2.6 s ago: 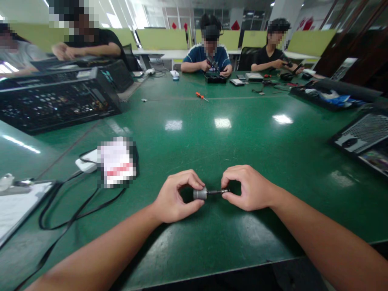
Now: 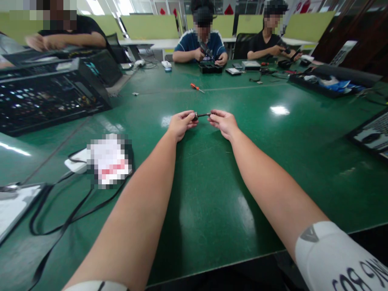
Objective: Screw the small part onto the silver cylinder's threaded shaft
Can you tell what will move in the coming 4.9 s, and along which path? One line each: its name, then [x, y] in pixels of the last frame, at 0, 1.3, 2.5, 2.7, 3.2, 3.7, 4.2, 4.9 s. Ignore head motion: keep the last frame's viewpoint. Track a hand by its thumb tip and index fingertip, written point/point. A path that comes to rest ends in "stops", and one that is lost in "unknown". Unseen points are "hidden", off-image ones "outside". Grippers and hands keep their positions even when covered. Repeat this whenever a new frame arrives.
silver cylinder with threaded shaft: [196, 116] [211, 199] [209, 194] [209, 195] [209, 196] [208, 195] [205, 193] [196, 187]
small black coil spring: [211, 116] [220, 197] [219, 192] [220, 194] [222, 193] [223, 192] [225, 191] [229, 188]
left hand: [196, 114]/[195, 113] [213, 212]/[204, 197] [211, 206]/[202, 194] [210, 206]/[202, 194] [211, 207]/[201, 195] [210, 206]/[201, 194] [207, 204]/[199, 192] [197, 197]/[189, 186]
right hand: [209, 115]/[211, 111] [222, 204]/[218, 175] [220, 197]/[219, 193] [221, 199]/[221, 195] [223, 200]/[222, 196] [225, 199]/[224, 195] [225, 198]/[225, 195] [228, 194]/[228, 190]

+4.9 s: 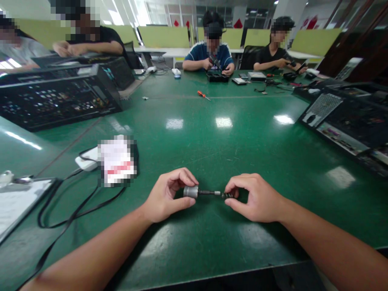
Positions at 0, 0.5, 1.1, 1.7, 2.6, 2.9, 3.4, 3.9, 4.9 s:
silver cylinder with threaded shaft: [196, 192] [180, 163] [195, 121] [200, 125] [204, 127] [211, 139] [212, 210] [208, 199] [207, 200]
small black coil spring: [229, 196] [226, 165] [225, 121] [216, 125] [209, 127] [217, 138] [221, 210] [218, 197] [218, 198]
left hand: [197, 202]/[190, 191] [178, 167]/[176, 160] [194, 118]/[193, 117] [199, 123]/[198, 120] [206, 131]/[202, 123] [214, 144]/[207, 136] [211, 223]/[209, 212] [208, 209]/[203, 203] [205, 206]/[202, 202]
right hand: [227, 202]/[227, 198] [226, 170]/[224, 162] [225, 119]/[227, 118] [214, 126]/[218, 123] [206, 124]/[209, 125] [221, 120]/[222, 121] [227, 200]/[220, 193] [216, 208]/[217, 200] [220, 203]/[222, 200]

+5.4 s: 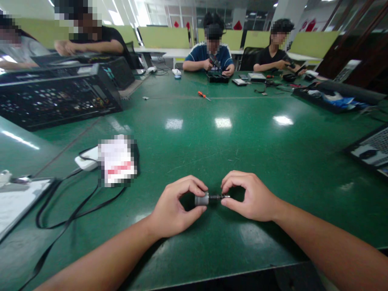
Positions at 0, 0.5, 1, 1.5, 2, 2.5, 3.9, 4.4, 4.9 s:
silver cylinder with threaded shaft: [207, 199] [205, 198] [204, 196] [202, 195] [197, 191] [201, 127] [215, 158] [212, 209] [211, 212]
small black coil spring: [222, 197] [223, 196] [225, 194] [228, 192] [230, 190] [228, 127] [222, 156] [221, 206] [222, 210]
left hand: [205, 205]/[203, 201] [203, 204]/[200, 200] [201, 202]/[198, 199] [200, 201]/[196, 198] [197, 199]/[190, 193] [203, 128]/[196, 124] [218, 166]/[210, 154] [210, 222]/[206, 211] [209, 221]/[206, 211]
right hand: [223, 202]/[225, 199] [224, 201]/[225, 198] [226, 198]/[228, 195] [228, 197]/[230, 193] [229, 194]/[231, 192] [224, 128]/[227, 126] [221, 130]/[222, 132] [228, 205]/[222, 197] [221, 218]/[220, 212]

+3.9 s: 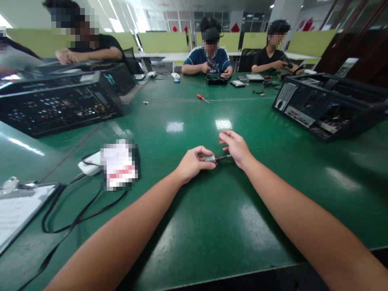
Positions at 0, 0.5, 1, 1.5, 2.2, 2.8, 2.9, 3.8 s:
silver cylinder with threaded shaft: [213, 159] [211, 210] [210, 213] [209, 213] [208, 212] stops
small black coil spring: [221, 158] [220, 207] [220, 211] [220, 210] [220, 209] [222, 209] [223, 208] [226, 207]
left hand: [216, 167]/[208, 156] [209, 223]/[205, 212] [208, 222]/[205, 212] [207, 222]/[203, 213] [207, 219]/[203, 212] [206, 220]/[203, 212] [205, 218]/[202, 211] [204, 216]/[201, 211]
right hand: [219, 131]/[220, 134] [226, 205]/[220, 198] [219, 218]/[218, 212] [220, 218]/[220, 213] [222, 217]/[222, 212] [227, 215]/[226, 210] [227, 214]/[226, 210] [230, 214]/[231, 211]

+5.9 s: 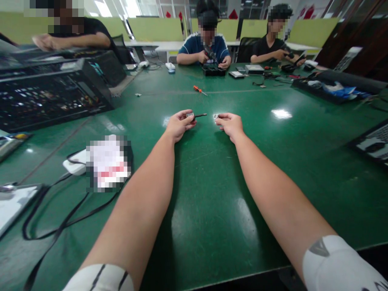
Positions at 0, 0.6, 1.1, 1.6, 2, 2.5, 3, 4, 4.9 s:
silver cylinder with threaded shaft: [193, 116] [198, 119] [202, 125] [194, 124] [209, 205] [206, 207] [209, 209] [207, 209] [205, 209]
small black coil spring: [216, 118] [213, 118] [208, 125] [199, 120] [218, 202] [217, 204] [219, 205] stops
left hand: [194, 117]/[191, 112] [199, 120]/[196, 114] [201, 132]/[202, 121] [197, 132]/[190, 121] [211, 219]/[205, 202] [208, 218]/[202, 207] [211, 222]/[205, 210] [209, 219]/[202, 209] [206, 218]/[201, 211]
right hand: [215, 121]/[216, 117] [210, 121]/[210, 118] [205, 126]/[208, 125] [219, 128]/[225, 119] [224, 174]/[219, 169] [219, 213]/[213, 201] [219, 214]/[216, 207] [221, 213]/[221, 209] [223, 213]/[224, 209]

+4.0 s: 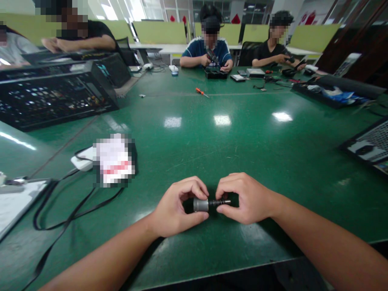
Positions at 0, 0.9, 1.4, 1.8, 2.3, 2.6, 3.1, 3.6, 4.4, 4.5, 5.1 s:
silver cylinder with threaded shaft: [207, 205] [205, 205] [203, 203] [202, 202] [199, 201] [195, 202] [190, 157] [192, 119] [203, 122] [204, 123] [213, 144]
small black coil spring: [218, 203] [220, 202] [221, 201] [223, 199] [227, 197] [234, 197] [224, 152] [219, 120] [209, 122] [210, 123] [221, 145]
left hand: [209, 215]/[202, 205] [205, 214]/[201, 207] [202, 211]/[198, 207] [201, 208]/[197, 205] [199, 207]/[194, 205] [197, 210]/[190, 204] [193, 164]/[187, 154] [193, 117]/[191, 114] [205, 128]/[202, 119] [206, 129]/[204, 119] [217, 152]/[211, 143]
right hand: [220, 210]/[220, 206] [222, 210]/[223, 206] [224, 208]/[225, 205] [225, 206]/[226, 203] [227, 204]/[229, 200] [236, 204]/[237, 202] [225, 156]/[223, 152] [220, 116]/[220, 113] [205, 120]/[208, 121] [204, 118]/[208, 121] [220, 130]/[223, 126]

